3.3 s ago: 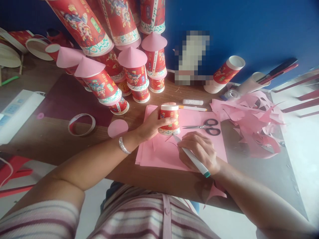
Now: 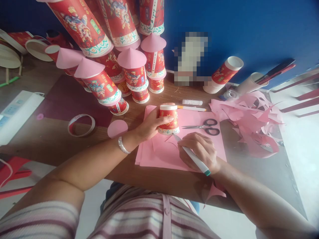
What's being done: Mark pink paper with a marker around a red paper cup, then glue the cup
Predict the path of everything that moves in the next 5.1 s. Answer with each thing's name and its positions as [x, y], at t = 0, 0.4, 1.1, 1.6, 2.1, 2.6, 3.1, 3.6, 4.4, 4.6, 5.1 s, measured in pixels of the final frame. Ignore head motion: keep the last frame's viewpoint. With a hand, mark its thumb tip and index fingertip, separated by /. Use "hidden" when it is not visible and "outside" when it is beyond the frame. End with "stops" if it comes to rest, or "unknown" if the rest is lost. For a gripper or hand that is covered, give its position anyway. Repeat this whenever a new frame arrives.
white marker with green end: [193, 157] [193, 155] [194, 157] [192, 156] [192, 159] [191, 162] [191, 161] [189, 161] [190, 160] [189, 159] [188, 162]
left hand: [176, 117]/[175, 112] [176, 117]/[175, 111] [175, 118]/[174, 111] [176, 120]/[176, 108] [176, 120]/[176, 108] [176, 119]/[175, 109] [182, 121]/[174, 112] [184, 123]/[174, 110] [178, 119]/[172, 106] [174, 116]/[174, 108] [178, 121]/[173, 108]
right hand: [182, 143]/[178, 146] [182, 142]/[177, 145] [182, 143]/[178, 147] [181, 143]/[177, 147] [181, 146]/[176, 149] [179, 148]/[175, 153] [180, 147]/[175, 151] [179, 146]/[174, 150] [179, 147]/[175, 152] [179, 146]/[175, 151] [177, 151]/[173, 155]

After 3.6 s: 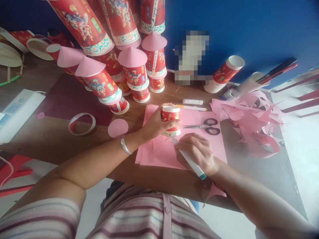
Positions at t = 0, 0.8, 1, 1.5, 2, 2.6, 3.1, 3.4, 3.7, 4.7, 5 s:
white marker with green end: [189, 160] [190, 160] [190, 158] [188, 161] [193, 156] [192, 155] [191, 154] [191, 157] [193, 156] [193, 154] [195, 158]
left hand: [184, 122]/[174, 109] [178, 118]/[173, 106] [174, 115]/[175, 107] [178, 120]/[174, 107] [178, 117]/[174, 114] stops

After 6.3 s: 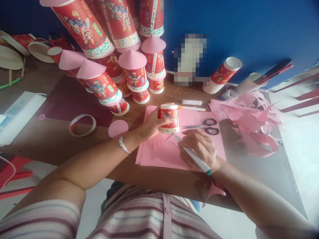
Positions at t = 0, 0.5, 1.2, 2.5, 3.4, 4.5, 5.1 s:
white marker with green end: [194, 156] [193, 155] [193, 153] [191, 156] [192, 160] [189, 161] [193, 156]
left hand: [179, 117]/[173, 116] [177, 118]/[171, 117] [178, 119]/[174, 115] [178, 119]/[175, 112] [178, 120]/[176, 109] [178, 118]/[175, 113] [177, 117]/[173, 118]
right hand: [182, 144]/[178, 148] [182, 143]/[177, 146] [182, 140]/[178, 145] [181, 144]/[175, 146] [180, 147]/[176, 152] [178, 148]/[174, 152] [182, 143]/[178, 146]

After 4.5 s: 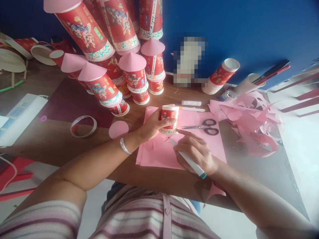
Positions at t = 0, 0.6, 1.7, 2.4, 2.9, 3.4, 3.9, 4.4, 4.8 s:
red patterned paper cup: [169, 120] [169, 120] [169, 120] [169, 120] [168, 120] [166, 119] [166, 116] stops
white marker with green end: [189, 161] [193, 156] [192, 157] [191, 155] [194, 156] [194, 154] [198, 137] [204, 81] [200, 83]
left hand: [177, 118]/[175, 113] [176, 118]/[173, 118] [177, 119]/[173, 119] [177, 119]/[174, 120] [176, 118]/[171, 120] [172, 116]/[171, 118] [171, 114]/[168, 115] [168, 112]/[168, 111] [166, 110]/[166, 110]
right hand: [178, 149]/[174, 153] [182, 143]/[177, 146] [182, 145]/[176, 147] [182, 143]/[177, 146] [183, 143]/[178, 146] [184, 141]/[178, 143] [191, 130]/[182, 126] [199, 81]/[193, 75] [196, 83]/[191, 76]

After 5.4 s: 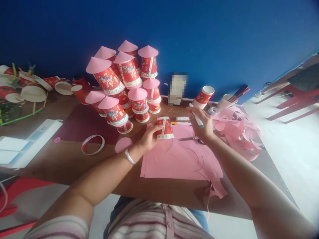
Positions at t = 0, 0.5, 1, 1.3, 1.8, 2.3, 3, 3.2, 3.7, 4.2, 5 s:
white marker with green end: [196, 118] [192, 151] [186, 159] [185, 162] [187, 161] [183, 152] [182, 145] [184, 143] [187, 140] [198, 138] [193, 143]
left hand: [163, 125]/[164, 124] [166, 127]/[167, 126] [165, 126]/[168, 127] [168, 127]/[170, 127] [166, 127]/[169, 125] [163, 125]/[168, 124] [164, 124]/[169, 127] [168, 130]/[170, 126] [175, 138]/[171, 124] [176, 137]/[170, 124] [175, 136]/[169, 122]
right hand: [189, 114]/[185, 110] [182, 145]/[179, 145] [175, 155]/[174, 155] [174, 157]/[172, 158] [176, 155]/[175, 156] [177, 149]/[171, 148] [176, 141]/[173, 143] [178, 139]/[176, 141] [184, 136]/[178, 137] [186, 133]/[183, 133] [182, 137]/[181, 139]

